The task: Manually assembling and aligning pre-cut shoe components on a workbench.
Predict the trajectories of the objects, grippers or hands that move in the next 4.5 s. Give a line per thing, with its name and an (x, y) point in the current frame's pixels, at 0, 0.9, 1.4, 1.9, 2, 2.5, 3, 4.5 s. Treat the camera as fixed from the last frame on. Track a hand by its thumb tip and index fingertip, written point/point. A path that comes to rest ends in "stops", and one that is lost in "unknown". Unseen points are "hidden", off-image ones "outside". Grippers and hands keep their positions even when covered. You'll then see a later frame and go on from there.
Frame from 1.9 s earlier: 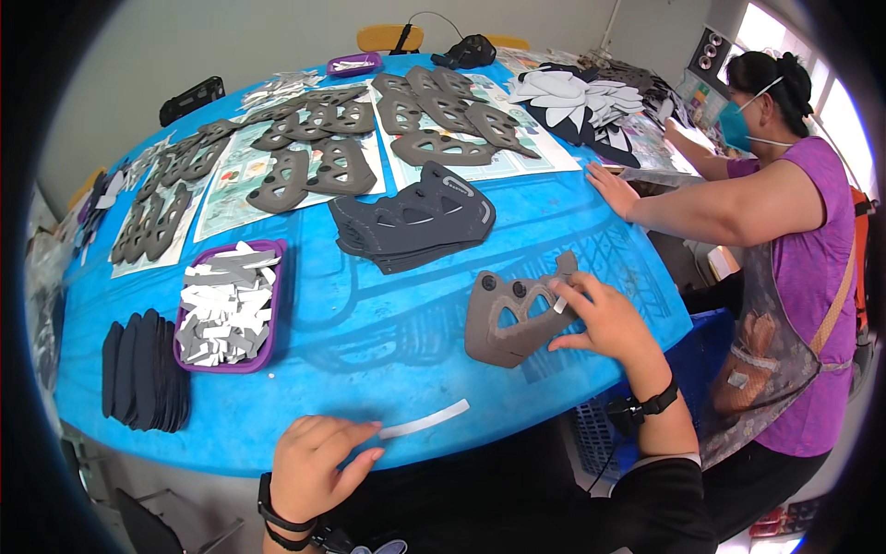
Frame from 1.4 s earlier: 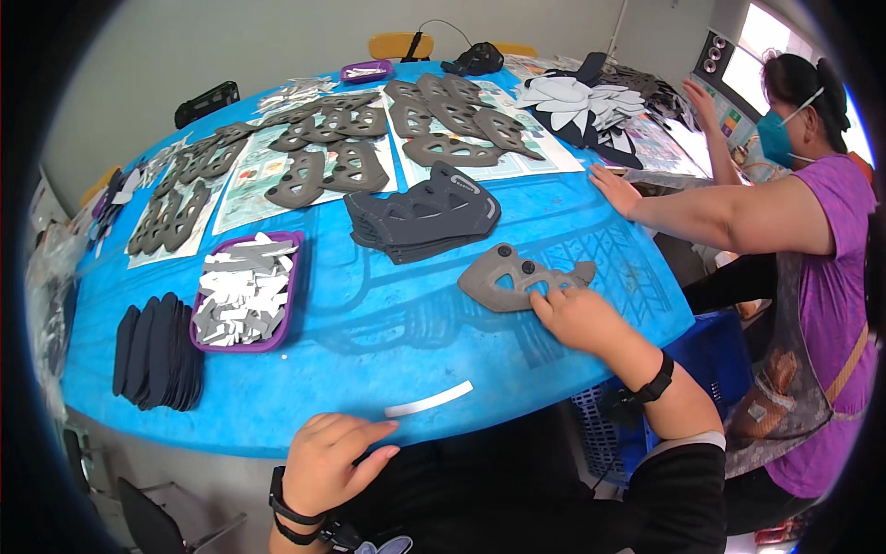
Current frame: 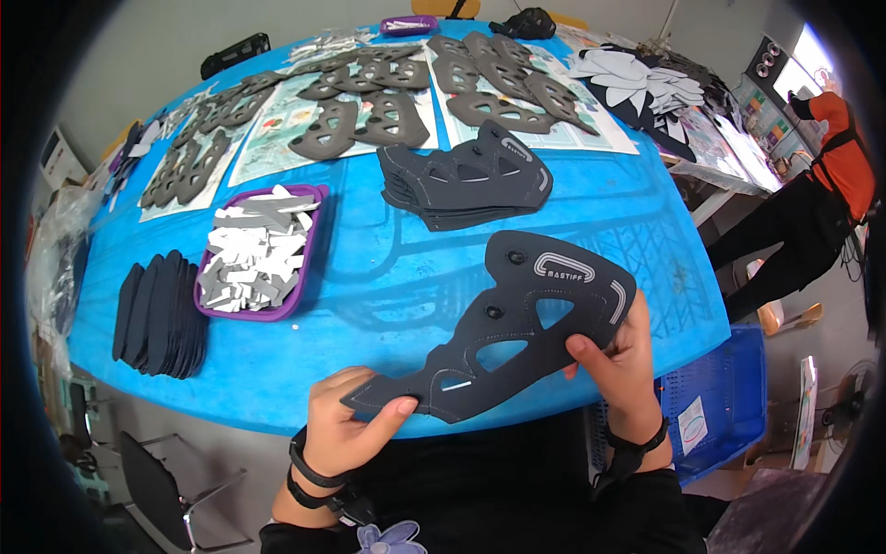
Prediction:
dark gray shoe upper panel with cutouts: (505, 346) (478, 369) (444, 400) stops
thin curved white strip: (460, 385) hidden hidden hidden hidden hidden (438, 418) (444, 417)
left hand: (412, 400)/(395, 403) (362, 390)/(361, 391) (385, 427)/(368, 416) (387, 432)/(356, 422) (385, 424)/(355, 422) (389, 422)/(361, 422) (383, 420)/(369, 408) (383, 416)/(371, 408)
right hand: (570, 336)/(592, 276) (582, 377)/(594, 340) (544, 386)/(567, 381) (544, 393)/(562, 384) (545, 393)/(562, 385) stops

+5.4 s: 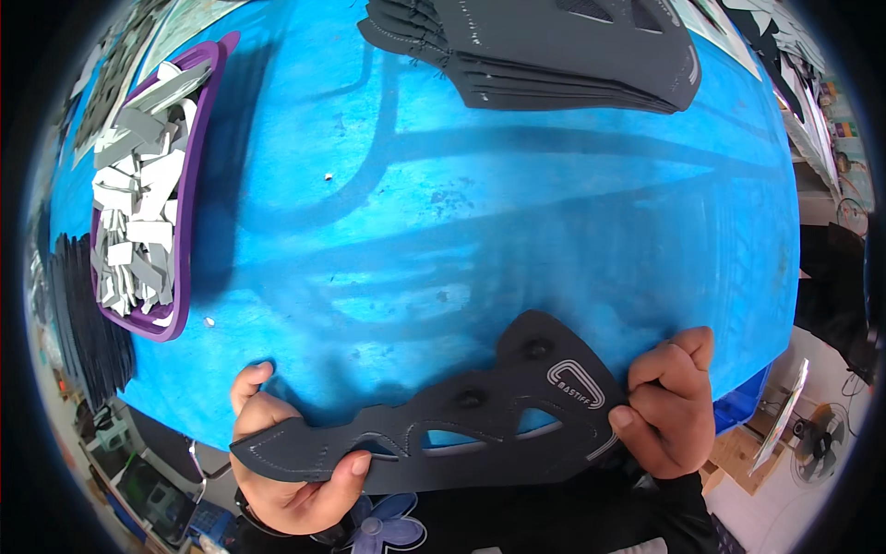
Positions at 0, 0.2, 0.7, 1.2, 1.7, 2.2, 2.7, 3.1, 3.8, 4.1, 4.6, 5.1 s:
dark gray shoe upper panel with cutouts: (464, 428) (469, 427) (469, 427) (468, 426) (463, 426) (459, 425) (469, 417) (476, 499) outside stops
thin curved white strip: (454, 449) (459, 449) (460, 448) (459, 447) (454, 446) (452, 445) (461, 441) (467, 513) outside outside outside outside
left hand: (364, 451)/(346, 446) (367, 450)/(348, 447) (370, 451)/(350, 448) (370, 451)/(347, 449) (362, 446)/(349, 439) (367, 448)/(347, 447) (367, 449)/(338, 432) (419, 548)/(388, 530) outside/(418, 545) outside/(428, 548) outside outside
right hand: (611, 412)/(631, 412) (616, 415)/(638, 414) (616, 415)/(641, 415) (616, 413)/(641, 415) (610, 413)/(630, 410) (606, 412)/(625, 414) (620, 417)/(641, 410) (630, 481)/(651, 451) outside/(479, 547) outside outside outside/(478, 538)

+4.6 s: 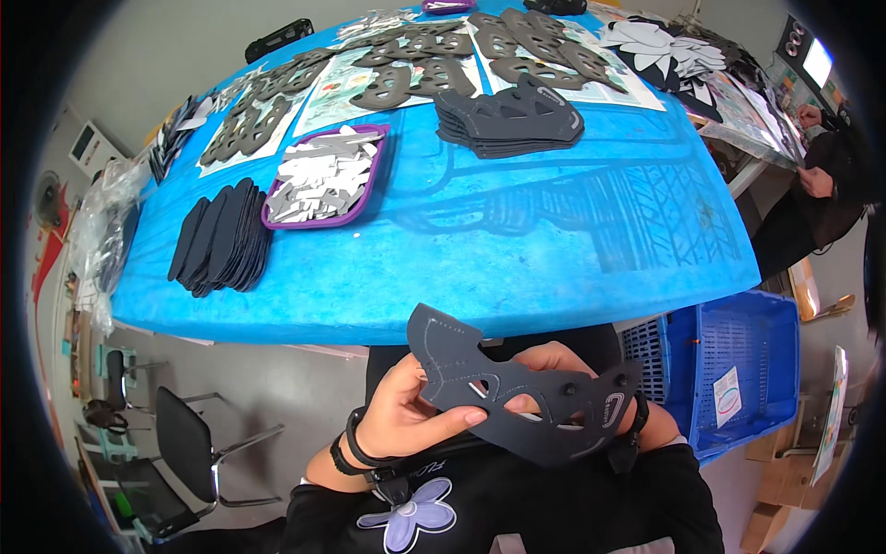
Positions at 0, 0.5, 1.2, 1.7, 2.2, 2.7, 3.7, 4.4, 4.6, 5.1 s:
dark gray shoe upper panel with cutouts: (526, 395) (525, 388) (502, 357) (508, 362) (508, 343) (500, 339) (507, 337) stops
thin curved white strip: (529, 417) (525, 400) (498, 366) (504, 369) (507, 354) (496, 355) (506, 352) stops
left hand: (477, 417)/(473, 360) (475, 411)/(451, 349) (459, 389)/(460, 359) (468, 386)/(464, 365) (472, 374)/(459, 359) (463, 369)/(453, 354) (473, 365)/(465, 351) (471, 370)/(445, 343) (485, 375)/(457, 329) (482, 371)/(454, 337)
right hand: (501, 401)/(505, 405) (510, 388)/(498, 374) (531, 389)/(521, 379) (534, 377)/(538, 347) (537, 366)/(550, 333) (527, 366)/(541, 337) (537, 365)/(555, 329) (533, 369)/(550, 337) (530, 372)/(541, 341) (512, 371)/(517, 347)

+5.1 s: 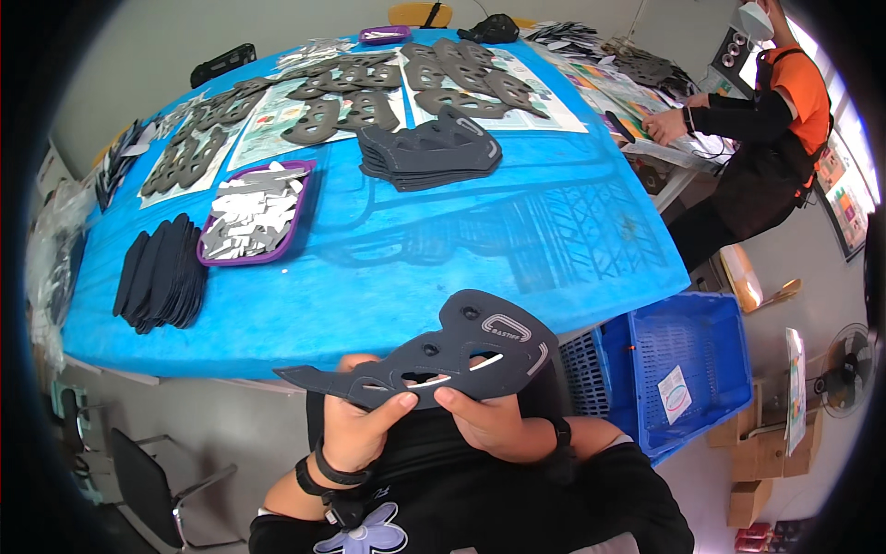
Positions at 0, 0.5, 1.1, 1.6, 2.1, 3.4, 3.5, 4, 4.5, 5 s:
dark gray shoe upper panel with cutouts: (432, 368) (425, 350) (416, 349) (404, 309) (411, 303) (396, 345) (396, 343) (411, 308) (449, 281) (437, 285)
thin curved white strip: (429, 382) (423, 369) (416, 367) (402, 326) (408, 316) (393, 356) (393, 355) (401, 329) (429, 304) (429, 304)
left hand: (408, 396)/(379, 366) (385, 387)/(353, 351) (378, 389)/(339, 350) (370, 339)/(306, 286) (364, 334)/(279, 282) (356, 363)/(338, 340) (354, 365)/(334, 342) (443, 356)/(444, 331) (221, 249)/(207, 226) (188, 273)/(173, 269)
right hand: (438, 394)/(440, 371) (492, 364)/(498, 322) (493, 357)/(503, 316) (482, 319)/(504, 278) (492, 316)/(504, 274) (464, 358)/(489, 323) (464, 360)/(487, 322) (499, 300)/(494, 274) (528, 270)/(538, 237) (511, 287)/(512, 261)

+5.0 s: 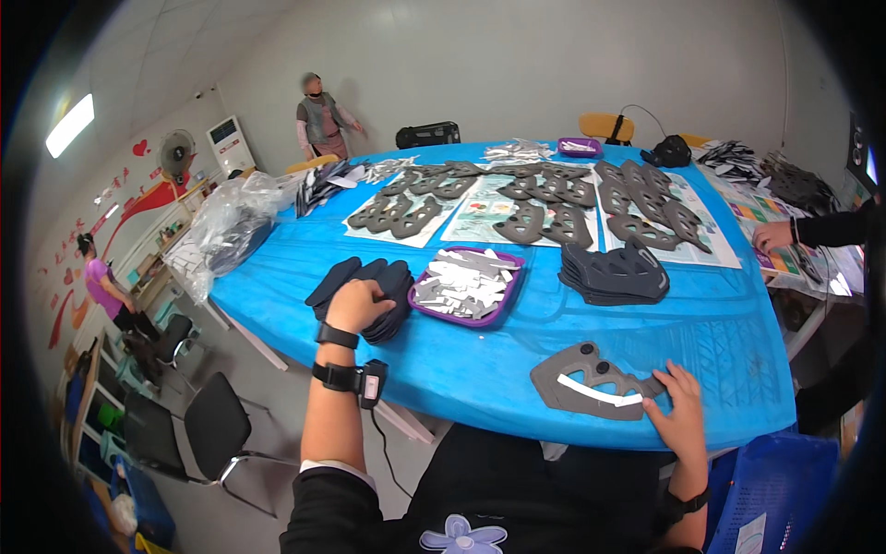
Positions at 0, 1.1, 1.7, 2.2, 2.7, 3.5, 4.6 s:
dark gray shoe upper panel with cutouts: (595, 384) (579, 386) (589, 362) (580, 367) (570, 376) (592, 381) (573, 395)
oblong lining piece, black on one side and white on the other: (386, 284) (360, 252) (538, 399) (564, 393) (550, 412) (543, 378) (561, 421)
left hand: (391, 305)/(377, 296) (377, 266)/(346, 229) (551, 441)/(535, 364) (530, 416)/(528, 362) (505, 415)/(519, 387) (517, 421)/(532, 411) (522, 432)/(532, 391)
right hand: (651, 399)/(658, 377) (615, 426)/(629, 378) (584, 436)/(599, 372) (599, 420)/(611, 373) (603, 429)/(599, 404) (562, 416)/(558, 412) (613, 435)/(607, 419)

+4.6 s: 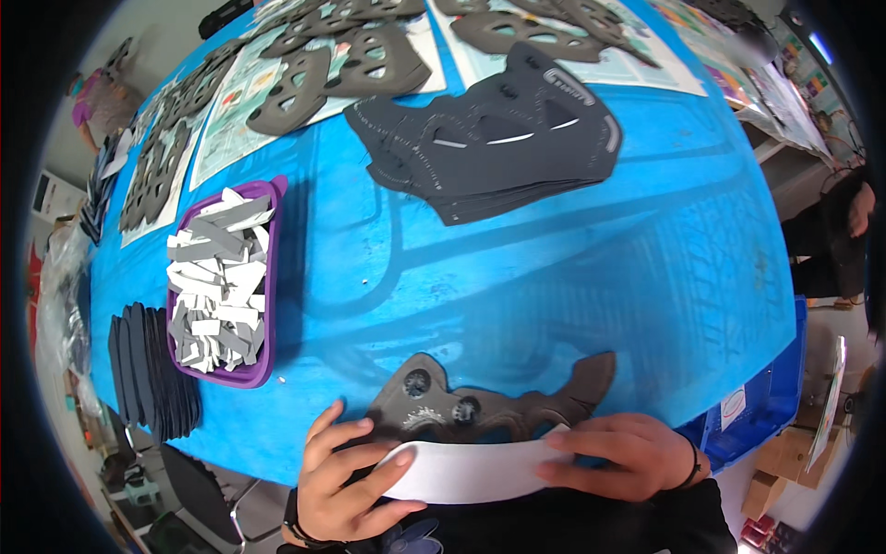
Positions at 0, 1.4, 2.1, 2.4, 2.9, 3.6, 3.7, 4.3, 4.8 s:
dark gray shoe upper panel with cutouts: (478, 418) (480, 425) (477, 429) (479, 428) (484, 426) (478, 406) (482, 400) (456, 395) (465, 401)
oblong lining piece, black on one side and white on the other: (473, 471) (487, 464) (481, 466) (481, 464) (492, 459) (481, 441) (483, 436) (472, 407) (465, 417)
left hand: (424, 506)/(403, 452) (427, 501)/(422, 468) (419, 505)/(413, 472) (422, 506)/(415, 470) (426, 494)/(423, 461) (433, 478)/(430, 447) (440, 473)/(435, 444) (453, 449)/(457, 415) (421, 448)/(422, 421)
right hand: (567, 471)/(553, 469) (561, 473)/(565, 451) (565, 462)/(552, 449) (566, 463)/(552, 445) (569, 465)/(557, 446) (557, 445)/(546, 432) (556, 446)/(545, 435) (490, 440)/(476, 415) (518, 427)/(510, 401)

